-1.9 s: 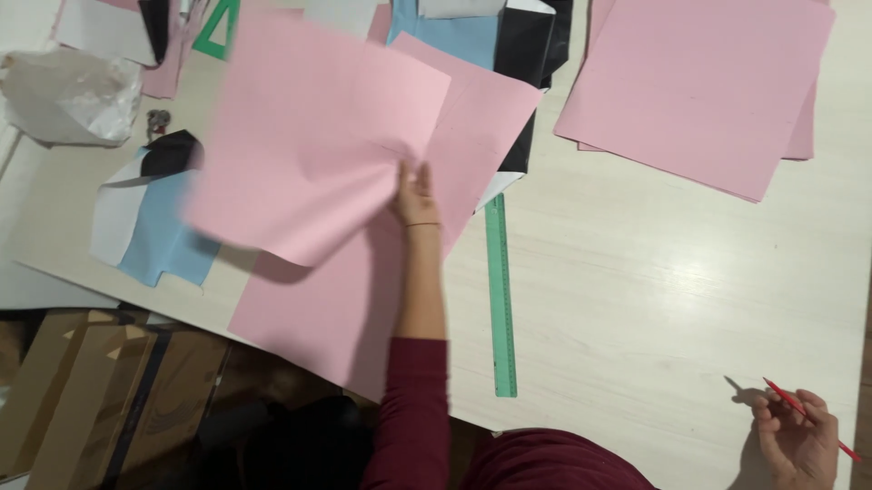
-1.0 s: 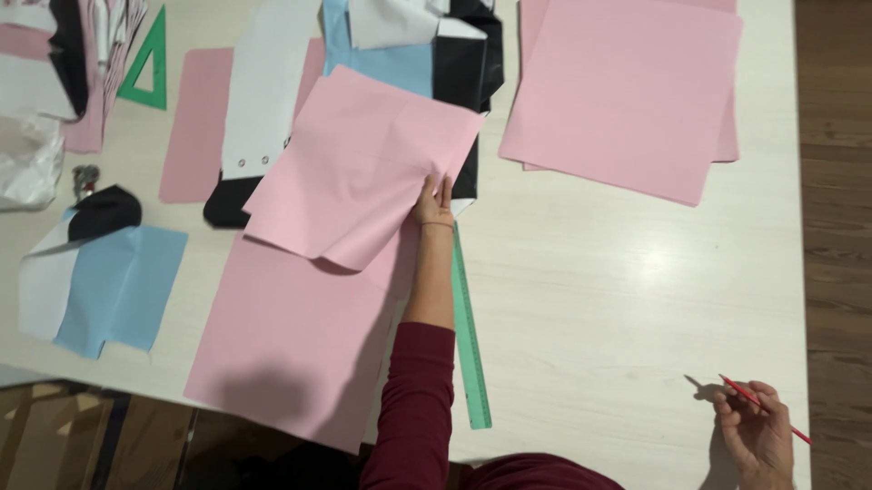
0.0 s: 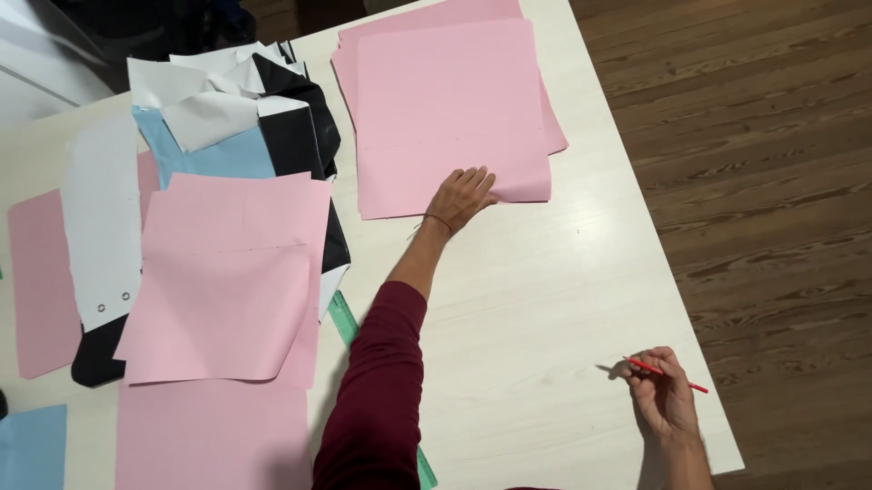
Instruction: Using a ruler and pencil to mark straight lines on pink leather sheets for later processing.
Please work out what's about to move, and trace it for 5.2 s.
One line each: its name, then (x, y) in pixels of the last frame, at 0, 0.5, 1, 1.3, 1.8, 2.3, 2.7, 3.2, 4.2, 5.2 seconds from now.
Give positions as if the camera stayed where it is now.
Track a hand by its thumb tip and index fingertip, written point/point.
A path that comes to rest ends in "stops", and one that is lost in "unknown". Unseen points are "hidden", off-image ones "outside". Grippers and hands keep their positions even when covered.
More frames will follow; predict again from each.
pink leather sheet: (450, 117) (446, 151) (519, 317) (540, 325) (522, 362) stops
green plastic ruler: (381, 392) (381, 392) (381, 392) (381, 392) (381, 392) (367, 375) (358, 401) (517, 329) (512, 309) (502, 306)
red pencil: (666, 374) (663, 364) (686, 362) (619, 384) (607, 358) (608, 370) (586, 384) (584, 314) (566, 313) (516, 274)
left hand: (495, 197)/(489, 174) (467, 220)/(492, 201) (508, 431)/(526, 403) (506, 421)/(505, 419) (575, 480)/(572, 441) (381, 390)/(346, 370) (386, 406)/(375, 394) (511, 366)/(506, 370) (497, 387)/(461, 335) (488, 382)/(458, 333)
right hand: (658, 359)/(654, 354) (657, 349)/(654, 343) (672, 343)/(659, 334) (615, 383)/(587, 359) (597, 352)/(577, 339) (599, 365)/(573, 338) (565, 381)/(545, 358) (551, 333)/(541, 311) (527, 320)/(531, 290) (498, 289)/(501, 282)

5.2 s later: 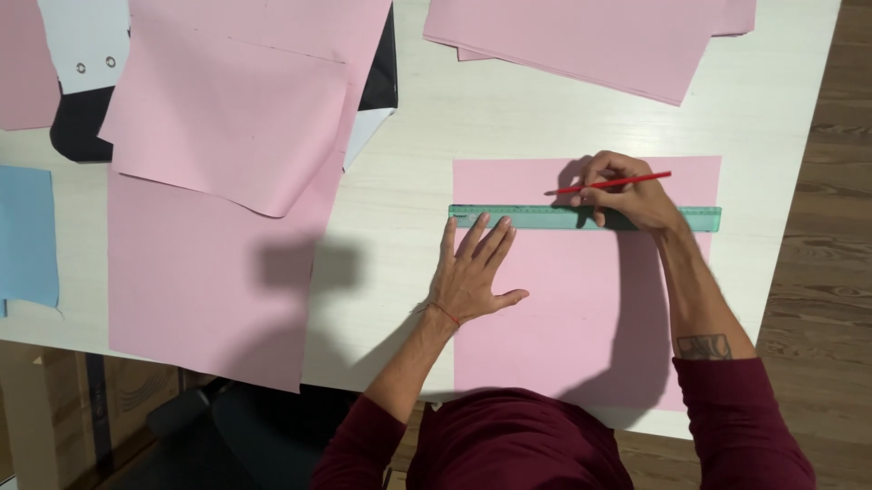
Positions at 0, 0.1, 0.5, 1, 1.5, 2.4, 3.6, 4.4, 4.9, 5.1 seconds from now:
green plastic ruler: (586, 218) (586, 218) (586, 218) (586, 218) (586, 218) (559, 331) (549, 344) (561, 344) stops
red pencil: (613, 182) (610, 187) (602, 201) (601, 201) (597, 202) (677, 314) (637, 386) (580, 329) stops
left hand: (527, 291)/(513, 229) (525, 292)/(512, 229) (522, 291)/(510, 229) (521, 291)/(509, 230) (520, 294)/(507, 233) (501, 379)/(495, 333) (486, 389)/(487, 355) (490, 390)/(491, 360) stops
right hand: (581, 193)/(588, 185) (576, 197)/(583, 191) (572, 208)/(581, 205) (571, 207)/(580, 204) (571, 207)/(577, 204) (659, 291)/(669, 282) (642, 367)/(631, 354) (552, 331)/(562, 328) stops

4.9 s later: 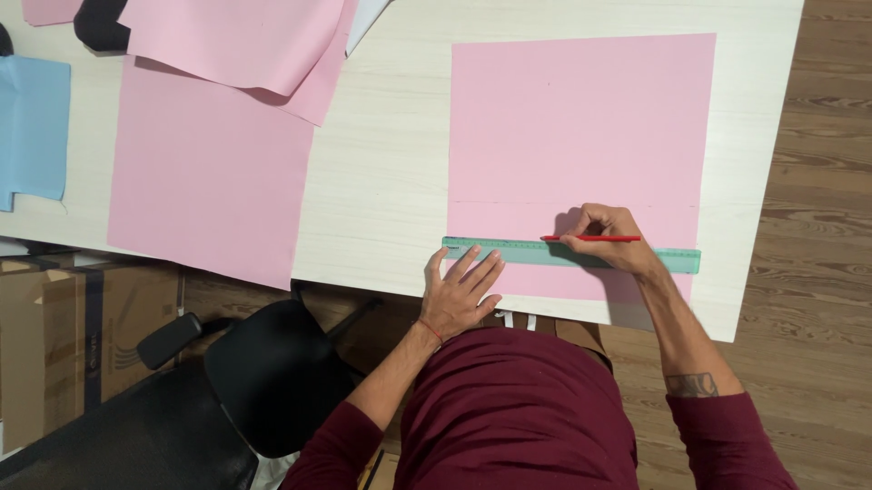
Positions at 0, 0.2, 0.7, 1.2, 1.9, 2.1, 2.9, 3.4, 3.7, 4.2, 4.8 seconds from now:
green plastic ruler: (572, 255) (572, 255) (515, 243) (522, 174) stops
red pencil: (591, 238) (592, 237) (647, 200) (640, 206) (638, 207) (638, 207) (635, 210) (636, 207) (637, 208) (630, 190) (557, 83)
left hand: (501, 293)/(502, 262) (500, 293)/(502, 263) (492, 252)/(470, 206) (526, 205)/(529, 120) (524, 205)/(527, 124) (522, 206)/(527, 124) stops
right hand: (563, 241)/(573, 239) (563, 239)/(573, 238) (626, 191)/(640, 195) (624, 199)/(633, 200) (621, 203)/(632, 204) (621, 201)/(633, 203) (620, 204)/(631, 203) (621, 202)/(631, 201) (620, 203)/(631, 202) (610, 184)/(620, 185) (552, 76)/(554, 72)

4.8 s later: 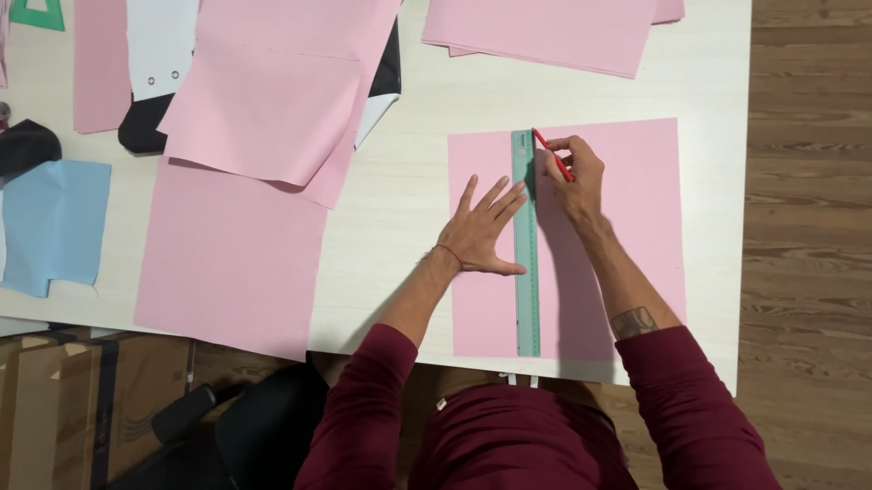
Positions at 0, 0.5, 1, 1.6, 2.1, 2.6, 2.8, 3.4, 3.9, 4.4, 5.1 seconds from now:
green plastic ruler: (526, 244) (526, 244) (446, 243) (400, 249) stops
red pencil: (553, 155) (568, 336) (705, 358) (675, 320) (503, 273) (557, 267) (571, 267) (632, 271) (706, 275) (676, 290) (688, 302)
left hand: (527, 273)/(525, 197) (529, 271)/(526, 195) (448, 272)/(441, 198) (472, 307)/(447, 253) (480, 309)/(443, 255) (481, 308)/(445, 253) (482, 307)/(445, 252) (485, 306)/(449, 250) (479, 302)/(447, 247) (473, 279)/(440, 232) (483, 216)/(465, 236)
right hand: (548, 150)/(549, 146) (560, 335)/(557, 329) (710, 350)/(688, 335) (674, 295)/(652, 296) (489, 274)/(499, 272) (544, 269)/(554, 269) (558, 268)/(567, 269) (621, 274)/(634, 275) (694, 275)/(705, 275) (676, 282)/(681, 288) (687, 290)/(696, 302)

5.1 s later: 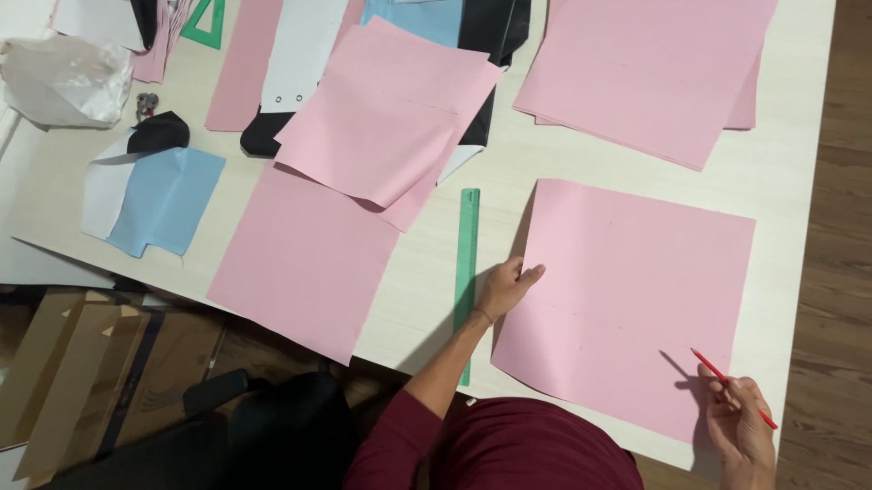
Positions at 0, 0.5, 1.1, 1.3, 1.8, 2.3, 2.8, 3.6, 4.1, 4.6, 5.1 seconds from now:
pink leather sheet: (624, 310) (550, 215) (344, 154) (358, 149) (369, 124) (388, 136) stops
pink leather sheet: (643, 54) (643, 54) (643, 54) (643, 54) (643, 54) (643, 54) (637, 73) (638, 293) (626, 310) (631, 319) (631, 319)
green plastic ruler: (466, 286) (466, 286) (466, 286) (466, 286) (466, 286) (466, 286) (466, 286) (466, 286) (460, 305) (456, 275) (600, 309)
red pencil: (733, 388) (757, 388) (767, 404) (762, 412) (762, 421) (773, 429) (773, 425) (803, 419) (751, 395) (747, 414) (702, 356)
left hand: (542, 269)/(521, 285) (499, 158)/(509, 159) (395, 172)/(413, 165) (420, 166)/(430, 159) (444, 135)/(452, 143) (658, 151)/(635, 96) (624, 136)/(621, 117) (636, 373)/(597, 371) (465, 314)/(445, 277) (455, 284)/(459, 271) (590, 304)/(583, 306)
right hand: (733, 376)/(741, 389) (765, 377)/(768, 397) (774, 392)/(767, 407) (770, 395)/(770, 415) (769, 406)/(763, 413) (785, 425)/(784, 425) (779, 422)/(787, 426) (818, 390)/(781, 396) (700, 376)/(742, 382) (693, 388)/(752, 384) (652, 352)/(657, 327)

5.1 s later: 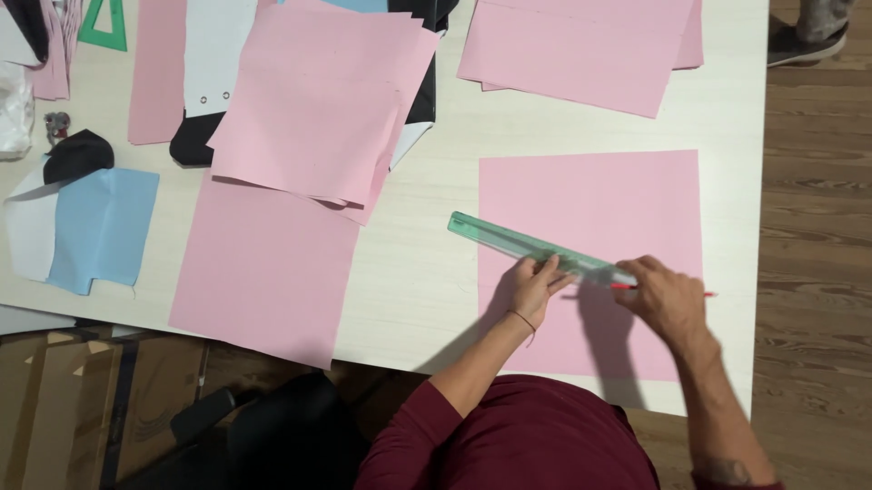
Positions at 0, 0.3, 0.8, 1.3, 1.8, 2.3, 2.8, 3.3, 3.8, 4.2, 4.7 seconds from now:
green plastic ruler: (561, 259) (588, 226) (594, 223) (594, 223) (591, 219) (591, 219) (591, 219) (591, 219) (590, 257) (590, 320) (582, 326)
red pencil: (662, 290) (692, 239) (674, 246) (672, 247) (662, 196) (609, 211) (607, 212) (605, 214) (681, 238) (694, 280) (698, 317)
left hand: (552, 254)/(546, 257) (553, 270)/(540, 234) (545, 272)/(535, 227) (546, 274)/(535, 227) (546, 276)/(534, 227) (547, 274)/(536, 230) (545, 274)/(535, 230) (544, 277)/(534, 231) (539, 304)/(534, 262) (532, 363)/(530, 324) (527, 360)/(521, 328)
right hand: (616, 293)/(619, 267) (650, 247)/(650, 216) (628, 236)/(653, 205) (632, 233)/(652, 208) (695, 166)/(641, 185) (583, 218)/(591, 216) (582, 218)/(590, 216) (578, 220)/(587, 218) (657, 223)/(664, 215) (674, 264)/(683, 255) (681, 295)/(695, 288)

